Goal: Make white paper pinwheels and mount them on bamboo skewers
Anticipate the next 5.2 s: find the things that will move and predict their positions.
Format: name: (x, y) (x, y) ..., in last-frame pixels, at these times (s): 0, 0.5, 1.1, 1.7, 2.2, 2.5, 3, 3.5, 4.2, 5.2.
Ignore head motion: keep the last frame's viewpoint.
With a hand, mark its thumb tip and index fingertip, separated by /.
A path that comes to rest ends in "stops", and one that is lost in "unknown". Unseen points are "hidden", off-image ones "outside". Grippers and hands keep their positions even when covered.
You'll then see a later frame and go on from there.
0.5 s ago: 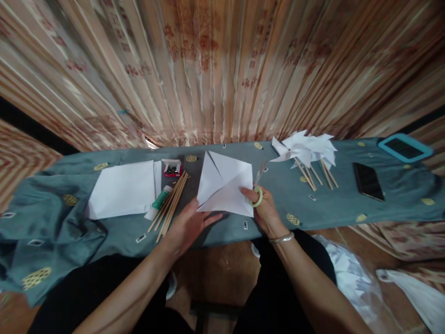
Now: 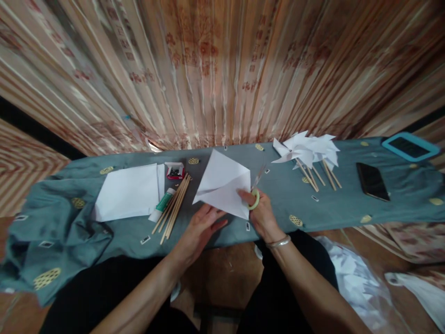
white paper square with diagonal slits: (225, 185) (194, 182) (183, 175) (187, 177) (189, 179) (188, 178) (188, 179) (190, 180) (192, 181) (199, 186)
green-handled scissors: (253, 191) (233, 208) (222, 225) stops
left hand: (215, 208)/(220, 198) (199, 195)/(192, 185) (192, 193)/(187, 189) (196, 195)/(192, 191) (197, 197)/(194, 196) (196, 197)/(192, 193) (195, 197)/(191, 192) (197, 198)/(193, 196) (199, 201)/(196, 202) (202, 205)/(198, 199)
right hand: (239, 191)/(241, 190) (226, 208)/(222, 213) (220, 235)/(211, 235) (218, 233)/(213, 234) (217, 234)/(214, 235) (217, 237)/(214, 235) (216, 240)/(215, 235) (214, 239)/(216, 235) (213, 238)/(216, 234) (214, 235)/(214, 232)

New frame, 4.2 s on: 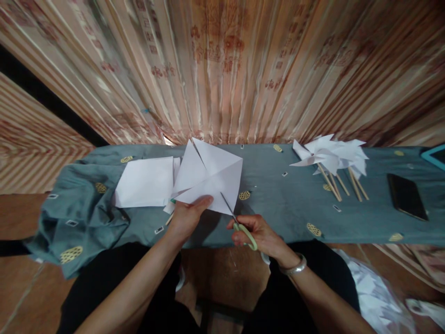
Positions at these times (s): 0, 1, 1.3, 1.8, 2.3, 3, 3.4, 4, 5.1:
white paper square with diagonal slits: (209, 176) (215, 182) (215, 182) (217, 183) (218, 184) (218, 184) (217, 185) (207, 176) (246, 185)
green-handled scissors: (237, 223) (238, 222) (238, 222) (239, 221) (239, 222) (239, 221) (239, 222) (242, 223) (278, 193)
left hand: (215, 197)/(211, 197) (219, 202)/(214, 194) (218, 202)/(214, 197) (220, 204)/(215, 197) (220, 205)/(217, 197) (220, 205)/(216, 198) (221, 205)/(217, 194) (209, 194)/(203, 190) (221, 204)/(233, 190)
right hand: (229, 236)/(229, 233) (230, 233)/(228, 231) (231, 234)/(228, 231) (229, 234)/(229, 231) (230, 234)/(231, 232) (231, 233)/(232, 234) (230, 234)/(232, 233) (244, 240)/(234, 235) (260, 197)/(258, 190)

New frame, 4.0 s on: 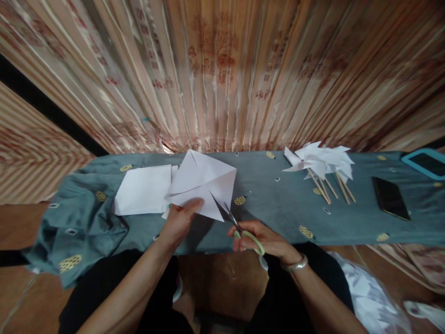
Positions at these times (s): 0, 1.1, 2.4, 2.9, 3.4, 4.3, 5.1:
white paper square with diagonal slits: (204, 184) (241, 191) (203, 186) (203, 186) (205, 187) (208, 188) (212, 191)
green-handled scissors: (238, 227) (270, 198) (234, 230) stops
left hand: (206, 200)/(201, 197) (217, 209)/(228, 196) (210, 202)/(206, 201) (211, 203)/(206, 204) unknown
right hand: (239, 243)/(230, 239) (254, 202)/(252, 195) (230, 242)/(223, 241) (229, 241)/(223, 241) (228, 245)/(224, 242) stops

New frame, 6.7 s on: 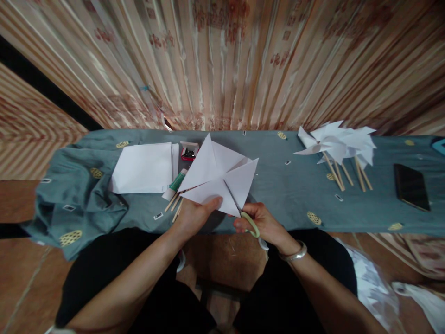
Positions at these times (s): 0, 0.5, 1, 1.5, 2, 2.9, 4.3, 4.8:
white paper square with diagonal slits: (220, 176) (218, 176) (214, 174) (233, 184) stops
green-handled scissors: (241, 212) (241, 212) (265, 213) (291, 183) (292, 180) stops
green and white glue stick: (177, 182) (177, 182) (177, 182) (177, 182) (177, 182) (194, 189) (276, 176) (254, 167)
white glue stick cap: (168, 194) (168, 194) (168, 194) (168, 194) (168, 194) (187, 209) (172, 188) (172, 188)
left hand: (222, 197)/(214, 179) (221, 196)/(214, 180) (221, 188)/(216, 178) (239, 202)/(233, 188) (208, 197)/(205, 176) (189, 196)/(195, 190) (223, 204)/(230, 191) (235, 212)/(239, 192)
right hand: (231, 226)/(231, 224) (230, 224)/(233, 224) (259, 230)/(259, 224) (289, 191)/(303, 176) (296, 185)/(296, 179) (252, 193)/(250, 182) (276, 169)/(275, 174) (243, 172)/(248, 172)

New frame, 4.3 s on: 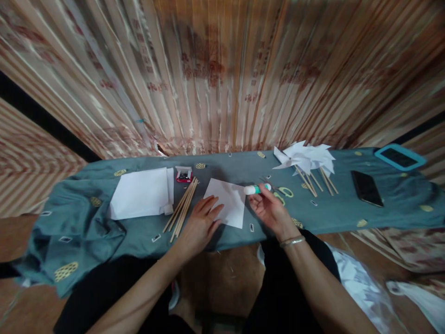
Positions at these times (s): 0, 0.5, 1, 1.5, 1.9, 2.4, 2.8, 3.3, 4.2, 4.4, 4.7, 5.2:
green and white glue stick: (258, 189) (241, 184) (234, 192) (230, 192) (229, 192) (227, 194) (226, 195) (228, 196) (230, 194) (230, 193) stops
left hand: (217, 218)/(223, 207) (230, 226)/(231, 207) stops
right hand: (257, 184)/(258, 188) (232, 188)/(236, 188) (227, 198)/(230, 194) (225, 199)/(228, 194) (223, 199)/(227, 194) (222, 201)/(225, 194) (222, 203)/(223, 196) (223, 204)/(224, 196) (225, 201)/(227, 195) (225, 200)/(226, 194) (224, 200)/(225, 193) (222, 200)/(223, 194)

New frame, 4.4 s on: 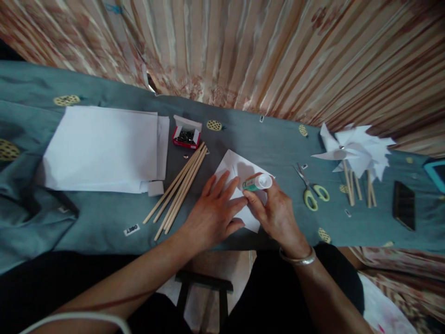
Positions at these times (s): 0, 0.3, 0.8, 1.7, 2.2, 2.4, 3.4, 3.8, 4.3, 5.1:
green and white glue stick: (257, 183) (255, 182) (251, 181) (251, 187) (257, 186) (274, 176) (271, 185) (252, 204) (244, 207) (240, 214)
white glue stick cap: (156, 188) (156, 188) (156, 188) (156, 188) (156, 188) (156, 188) (150, 187) (209, 207) (206, 210) (211, 219)
left hand: (241, 223)/(246, 201) (241, 223)/(245, 201) (242, 223)/(245, 201) (242, 223)/(245, 203) (242, 223)/(245, 201) (240, 223)/(247, 200) (163, 188)/(150, 169) (215, 218)/(209, 197) (214, 220)/(210, 199) (218, 225)/(221, 210)
right hand: (246, 192)/(249, 182) (245, 190)/(247, 180) (241, 190)/(243, 181) (242, 198)/(244, 185) (247, 196)/(248, 185) (261, 183)/(265, 176) (276, 185)/(267, 180) (262, 210)/(256, 195) (248, 215)/(244, 200) (238, 224)/(237, 208)

